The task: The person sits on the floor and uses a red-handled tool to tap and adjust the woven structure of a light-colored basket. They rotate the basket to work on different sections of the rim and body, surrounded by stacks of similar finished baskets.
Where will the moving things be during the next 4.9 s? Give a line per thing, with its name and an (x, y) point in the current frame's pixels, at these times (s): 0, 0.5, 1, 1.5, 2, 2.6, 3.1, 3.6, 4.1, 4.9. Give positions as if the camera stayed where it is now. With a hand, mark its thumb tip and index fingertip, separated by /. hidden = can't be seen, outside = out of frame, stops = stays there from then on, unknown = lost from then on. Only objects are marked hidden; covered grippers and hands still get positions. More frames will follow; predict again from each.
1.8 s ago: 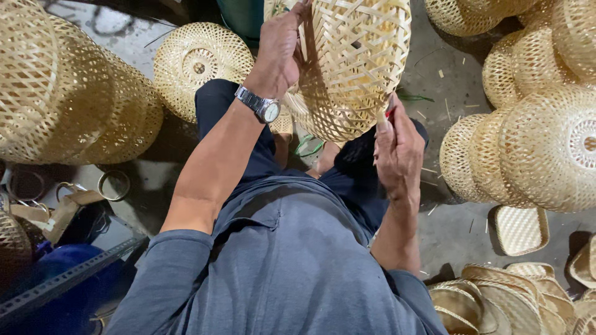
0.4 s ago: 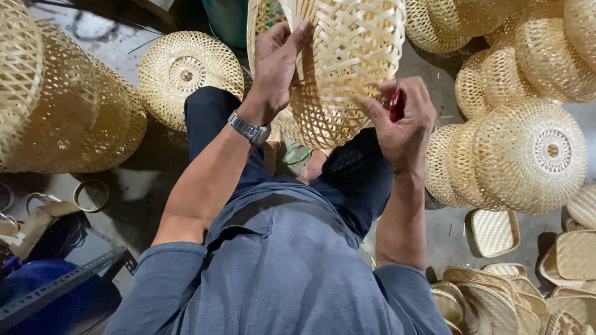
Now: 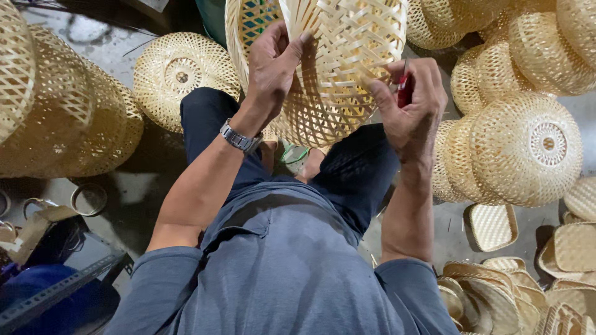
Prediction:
round open-weave bamboo basket: (321, 63) (319, 56) (314, 53) (312, 53) (315, 46) (303, 46) (299, 46) (297, 32) (283, 53) (295, 67)
red-handled knife tool: (404, 90) (429, 100) (367, 142) (358, 154) (348, 160) (360, 154) (358, 159) (353, 156) (366, 153) (373, 153)
left hand: (303, 36)/(306, 23) (294, 49)/(298, 32) (311, 19)/(309, 27) (298, 16)/(300, 32) (313, 32)/(317, 22) (296, 19)/(297, 41) (293, 41)/(293, 45) (297, 55)/(293, 48) (224, 70)/(244, 64) (232, 86)/(247, 78)
right hand: (368, 80)/(391, 74) (410, 88)/(412, 70) (377, 114)/(364, 117) (362, 132)/(348, 131) (353, 138)/(344, 138) (366, 133)/(353, 130) (361, 135)/(351, 135) (354, 138)/(347, 140) (376, 130)/(358, 126) (383, 123)/(370, 116)

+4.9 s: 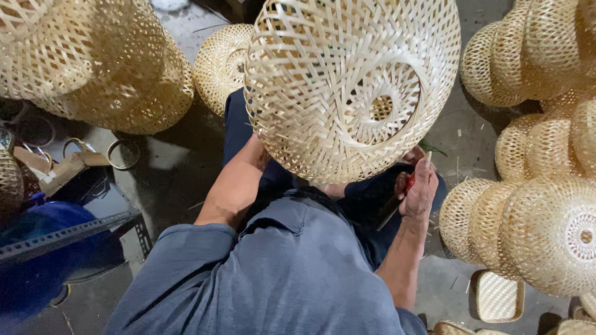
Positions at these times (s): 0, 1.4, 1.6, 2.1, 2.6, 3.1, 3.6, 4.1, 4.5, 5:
round open-weave bamboo basket: (352, 84) (352, 94) (352, 101) (355, 106) (358, 107) (349, 104) (344, 90) (336, 82) (336, 81) (321, 76)
red-handled knife tool: (408, 186) hidden (387, 128) (378, 123) (372, 121) (378, 133) (384, 145) (390, 157) (390, 158) (406, 144)
left hand: (288, 83)/(304, 80) (284, 92)/(300, 85) (284, 93)/(302, 86) (289, 90)/(313, 86) (295, 93)/(315, 93) (295, 84)/(314, 79) (289, 76)/(311, 72) (283, 76)/(298, 64) (279, 78)/(296, 59) (266, 76)/(286, 63)
right hand: (428, 161)/(415, 150) (418, 141)/(421, 125) (375, 134)/(389, 99) (364, 132)/(377, 85) (364, 128)/(356, 104) (459, 94)/(468, 75) (389, 130)/(402, 100) (395, 118)/(396, 91) (394, 120)/(392, 97) (427, 116)/(420, 104)

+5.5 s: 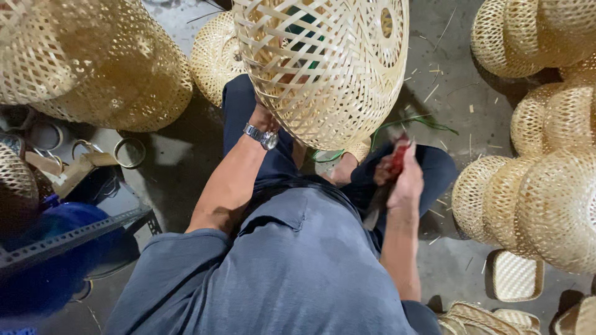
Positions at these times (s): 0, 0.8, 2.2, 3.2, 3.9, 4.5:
round open-weave bamboo basket: (321, 63) (328, 63) (341, 65) (353, 76) (352, 76) (350, 67)
red-handled knife tool: (397, 162) (369, 119) (377, 103) (389, 100) (461, 80) (378, 103)
left hand: (270, 79)/(287, 64) (267, 66)/(284, 50) (287, 51)/(305, 40) (302, 63)/(315, 51) (303, 50)/(324, 48) (299, 48)/(311, 25)
right hand: (409, 149)/(392, 144) (355, 118)/(382, 73) (367, 107)/(390, 64) (372, 115)/(395, 52) (455, 81)/(469, 59) (372, 109)/(411, 66)

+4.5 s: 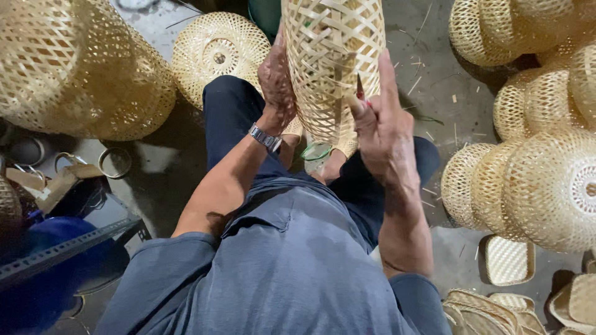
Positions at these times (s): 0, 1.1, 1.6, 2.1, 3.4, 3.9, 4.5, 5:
round open-weave bamboo basket: (333, 63) (332, 51) (330, 57) (337, 63) (339, 71) (341, 71) (333, 71) (334, 75)
red-handled knife tool: (361, 97) (373, 155) (411, 148) (407, 115) (394, 95) (395, 79) (448, 90) (406, 115)
left hand: (281, 47)/(292, 23) (289, 53)/(279, 30) (273, 39)/(291, 24) (275, 34)/(298, 29) (291, 44)/(307, 38) (297, 44)/(309, 36) (283, 40)/(299, 33) (278, 36)/(299, 30)
right hand: (355, 103)/(391, 59) (380, 84)/(395, 55) (425, 120)/(414, 120) (383, 108)/(407, 78) (362, 99)/(372, 59) (361, 84)/(376, 64) (421, 79)/(427, 71) (391, 104)/(399, 91)

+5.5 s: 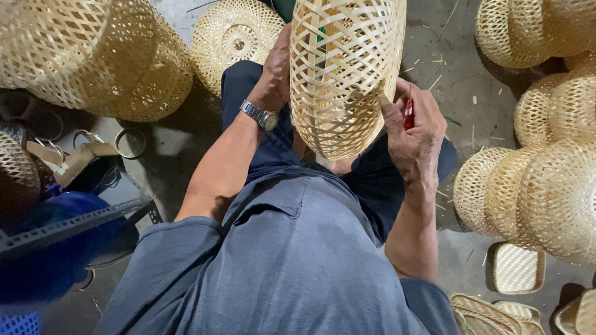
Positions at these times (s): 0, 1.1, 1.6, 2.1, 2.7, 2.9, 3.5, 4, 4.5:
round open-weave bamboo basket: (346, 71) (333, 50) (314, 39) (296, 44) (288, 56) (297, 58) (278, 54) stops
red-handled knife tool: (409, 114) (396, 127) (397, 143) (379, 117) (379, 98) (385, 99) (353, 85) (344, 71) hidden
left hand: (297, 38)/(308, 23) (264, 56)/(282, 49) (255, 46)/(280, 36) (219, 47)/(251, 34) (172, 70)/(197, 58) (202, 71)/(197, 54) (223, 84)/(179, 45) (242, 96)/(175, 51) (233, 94)/(178, 51)
right hand: (380, 99)/(394, 81) (387, 124)/(405, 98) (420, 107)/(404, 98) (394, 93)/(379, 89) (371, 93)/(369, 86) (376, 91)/(375, 91) (350, 90)/(367, 52) (342, 80)/(346, 31) (385, 56)/(385, 23)

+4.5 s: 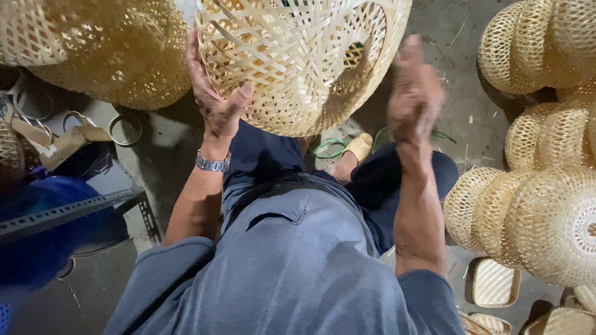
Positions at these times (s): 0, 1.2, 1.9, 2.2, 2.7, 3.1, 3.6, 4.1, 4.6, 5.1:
round open-weave bamboo basket: (302, 54) (313, 46) (318, 44) (331, 44) (333, 47) (327, 48) (329, 48) (331, 52) (329, 52) (322, 50)
red-handled knife tool: hidden (373, 75) (458, 103) (435, 107) (388, 116) (373, 87) (371, 84) (385, 86) (364, 92) (356, 81)
left hand: (251, 88)/(197, 35) (280, 97)/(199, 34) (231, 63)/(200, 36) (226, 57)/(216, 30) (235, 56)/(211, 30) (236, 61)/(201, 29) (241, 64)/(205, 19) (237, 60)/(208, 16) (243, 59)/(211, 10) (247, 58)/(204, 11)
right hand: (407, 69)/(411, 37) (374, 80)/(367, 60) (450, 97)/(481, 71) (443, 105)/(456, 86) (374, 121)/(404, 73) (363, 98)/(391, 40) (358, 97)/(382, 40) (367, 91)/(356, 58) (354, 107)/(371, 53) (355, 100)/(364, 51)

